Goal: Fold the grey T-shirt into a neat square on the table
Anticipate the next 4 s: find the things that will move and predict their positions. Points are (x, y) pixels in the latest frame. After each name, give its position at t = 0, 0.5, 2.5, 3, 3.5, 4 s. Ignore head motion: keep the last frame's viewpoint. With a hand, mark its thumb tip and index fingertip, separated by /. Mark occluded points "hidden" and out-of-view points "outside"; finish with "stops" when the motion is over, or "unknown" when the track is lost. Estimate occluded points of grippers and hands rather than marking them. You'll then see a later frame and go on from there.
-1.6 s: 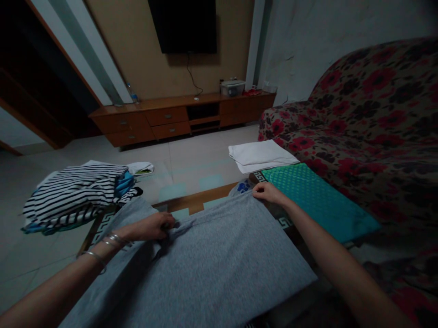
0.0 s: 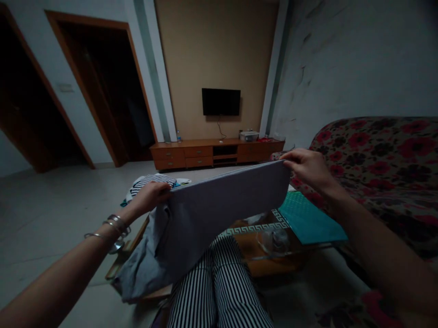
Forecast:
grey T-shirt: (202, 214) (206, 211) (215, 228) (213, 220) (211, 218) (206, 222)
left hand: (172, 195)/(166, 197) (111, 196)/(116, 192) (190, 201)/(190, 204) (215, 203)/(216, 198) (212, 204)/(212, 197) (198, 265)/(195, 245)
right hand: (283, 161)/(279, 161) (323, 137)/(314, 134) (256, 198)/(254, 199) (241, 197)/(241, 193) (270, 198)/(269, 196) (278, 224)/(283, 226)

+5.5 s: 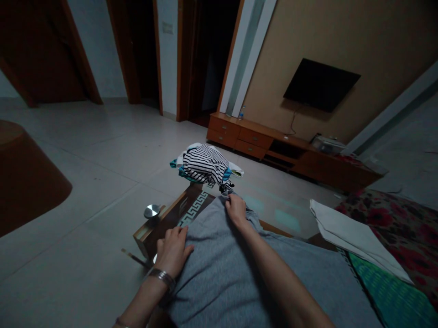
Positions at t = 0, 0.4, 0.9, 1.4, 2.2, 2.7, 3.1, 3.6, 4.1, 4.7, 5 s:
grey T-shirt: (246, 278) (239, 271) (242, 273) (242, 269) (234, 256) (236, 260) (244, 262) stops
left hand: (189, 244)/(189, 229) (199, 231)/(201, 227) (206, 225)/(202, 223) (203, 222)/(204, 220) (207, 200)/(205, 201) (204, 199)/(203, 197) stops
right hand: (229, 201)/(227, 198) (224, 197)/(229, 193) (223, 199)/(225, 200) (228, 192)/(228, 185) (245, 174)/(241, 175) (251, 198)/(247, 194) (250, 203)/(251, 202) (243, 210)/(240, 210) (248, 212)/(247, 201) (256, 201)/(256, 199) (251, 203)/(252, 202)

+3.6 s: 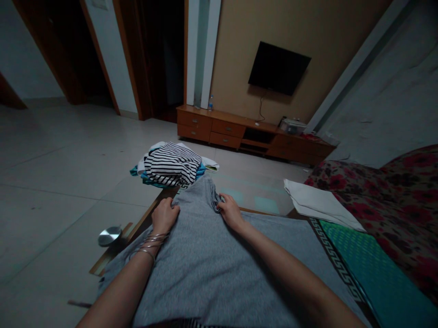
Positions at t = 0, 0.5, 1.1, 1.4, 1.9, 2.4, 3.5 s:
grey T-shirt: (229, 264) (229, 265) (230, 264) (229, 264) (224, 261) (222, 254) (235, 267)
left hand: (175, 205)/(173, 205) (175, 205)/(173, 205) (175, 205)/(173, 204) (175, 205)/(173, 205) (175, 202)/(173, 205) (173, 200)/(172, 208) (117, 315)/(120, 298)
right hand: (220, 209)/(216, 209) (226, 209)/(224, 198) (233, 196)/(233, 193) (229, 198)/(229, 196) (206, 181)/(210, 184) (211, 191)/(211, 185) (235, 259)/(231, 253)

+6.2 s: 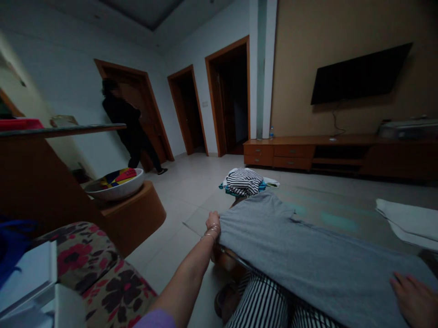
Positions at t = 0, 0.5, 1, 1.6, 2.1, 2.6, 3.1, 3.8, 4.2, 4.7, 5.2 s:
grey T-shirt: (294, 248) (297, 251) (292, 249) (285, 241) (288, 240) (288, 235) (289, 239) (288, 253) (284, 250) (277, 241) (274, 240)
left hand: (222, 214)/(218, 217) (219, 218)/(214, 221) (221, 216)/(218, 210) (236, 225)/(234, 215) (270, 241)/(271, 228) (267, 240)/(269, 229) (262, 233)/(263, 223) (262, 225)/(261, 214) (243, 212)/(242, 205) (254, 212)/(253, 204) (254, 213)/(255, 207)

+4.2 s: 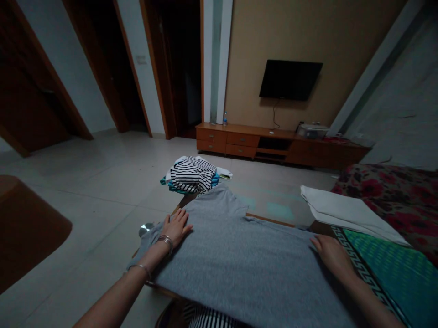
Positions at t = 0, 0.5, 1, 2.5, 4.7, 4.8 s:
grey T-shirt: (240, 264) (232, 253) (229, 257) (246, 267) (253, 272) (254, 276)
left hand: (191, 224)/(190, 213) (205, 221)/(204, 208) (205, 223)/(207, 214) (192, 208)/(191, 203) (200, 254)/(203, 248) (199, 259)/(203, 251)
right hand: (312, 239)/(312, 238) (223, 196)/(225, 191) (224, 187)/(222, 181) (250, 230)/(244, 226) (248, 229)/(242, 216) unknown

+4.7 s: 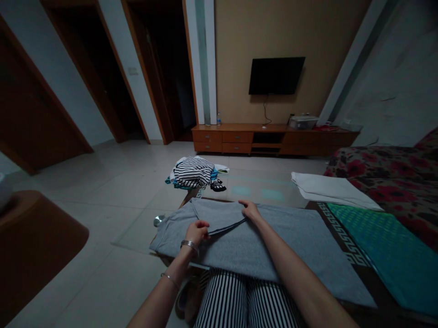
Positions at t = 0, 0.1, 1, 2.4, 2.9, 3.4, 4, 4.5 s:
left hand: (206, 231)/(208, 227) (205, 235)/(208, 229) (192, 198)/(191, 199) (194, 206)/(197, 201) (197, 200)/(196, 194) (206, 204)/(199, 197) (193, 207)/(188, 199) (250, 226)/(246, 211)

